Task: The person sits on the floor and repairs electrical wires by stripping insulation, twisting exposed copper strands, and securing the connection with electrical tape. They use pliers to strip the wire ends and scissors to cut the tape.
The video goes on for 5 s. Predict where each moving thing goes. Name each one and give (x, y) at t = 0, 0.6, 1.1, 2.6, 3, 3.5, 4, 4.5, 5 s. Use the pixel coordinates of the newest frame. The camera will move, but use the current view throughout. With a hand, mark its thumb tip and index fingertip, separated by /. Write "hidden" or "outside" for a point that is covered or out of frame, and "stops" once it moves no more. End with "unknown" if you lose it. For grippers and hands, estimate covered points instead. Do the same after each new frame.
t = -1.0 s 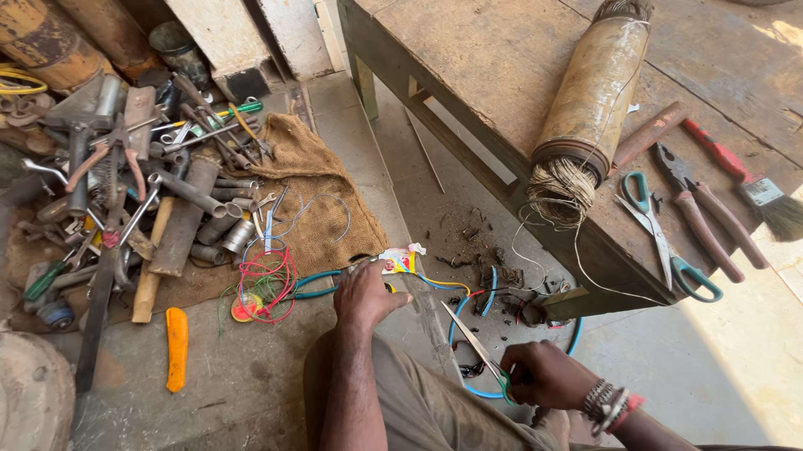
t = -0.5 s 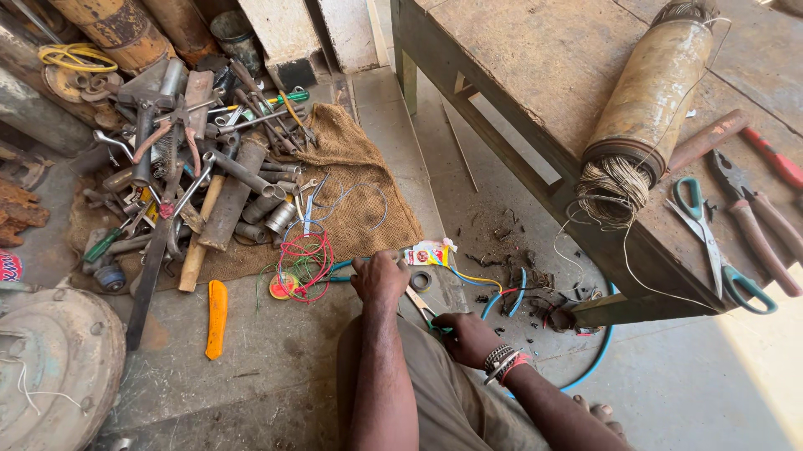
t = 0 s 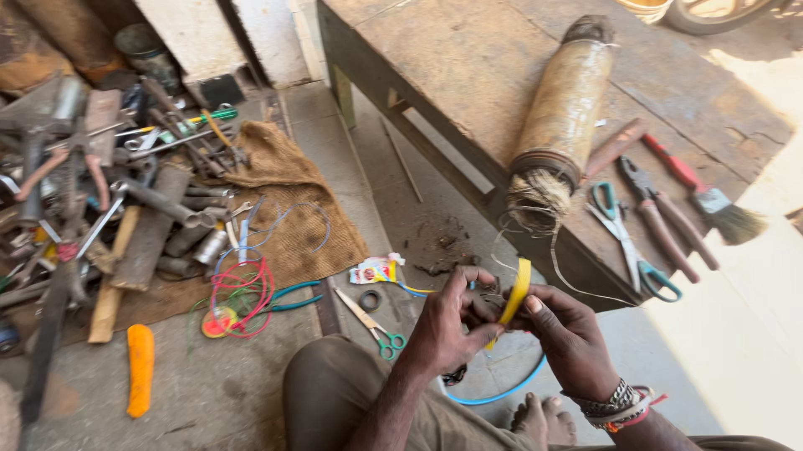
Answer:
strip of black tape with yellow backing: (516, 294) (525, 329) (544, 324) (541, 341) (524, 328) (524, 333) (521, 338) stops
left hand: (499, 329)/(486, 283) (513, 333)/(515, 323) (498, 326)/(491, 330) (490, 327)/(492, 298) (512, 332)/(515, 327) (514, 341)/(513, 334) (509, 342)/(512, 339) stops
right hand: (532, 305)/(511, 295) (531, 338)/(524, 330) (577, 311)/(572, 302) (560, 337)/(550, 328) (535, 335)/(525, 336) (531, 340)/(523, 334) (529, 342)/(522, 338) (530, 345)/(523, 344) (531, 348)/(521, 344)

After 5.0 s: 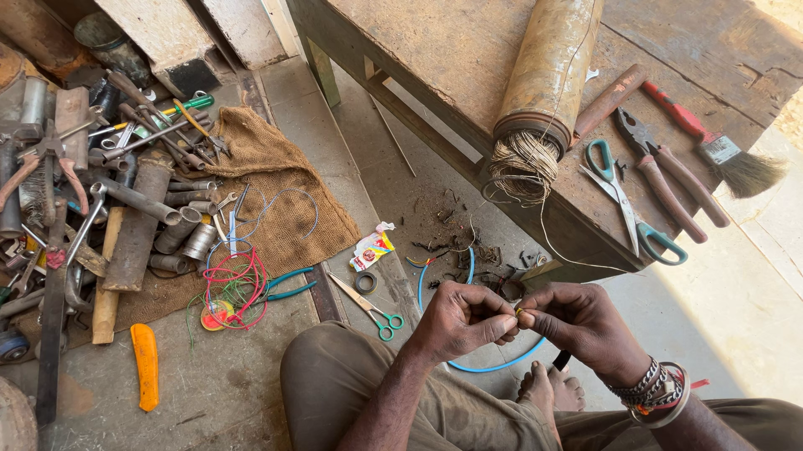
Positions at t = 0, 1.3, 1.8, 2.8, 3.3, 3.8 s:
strip of black tape with yellow backing: (517, 313) (511, 305) (515, 307) (487, 290) (470, 297) (477, 306)
left hand: (508, 321)/(512, 317) (506, 305)/(503, 306) (505, 314)/(501, 311) (477, 283)/(488, 284) (454, 264)/(457, 273) (485, 306)/(476, 299)
right hand: (529, 320)/(519, 316) (518, 316)/(516, 296) (522, 312)/(524, 307) (501, 297)/(492, 298) (481, 315)/(482, 325) (491, 315)/(483, 303)

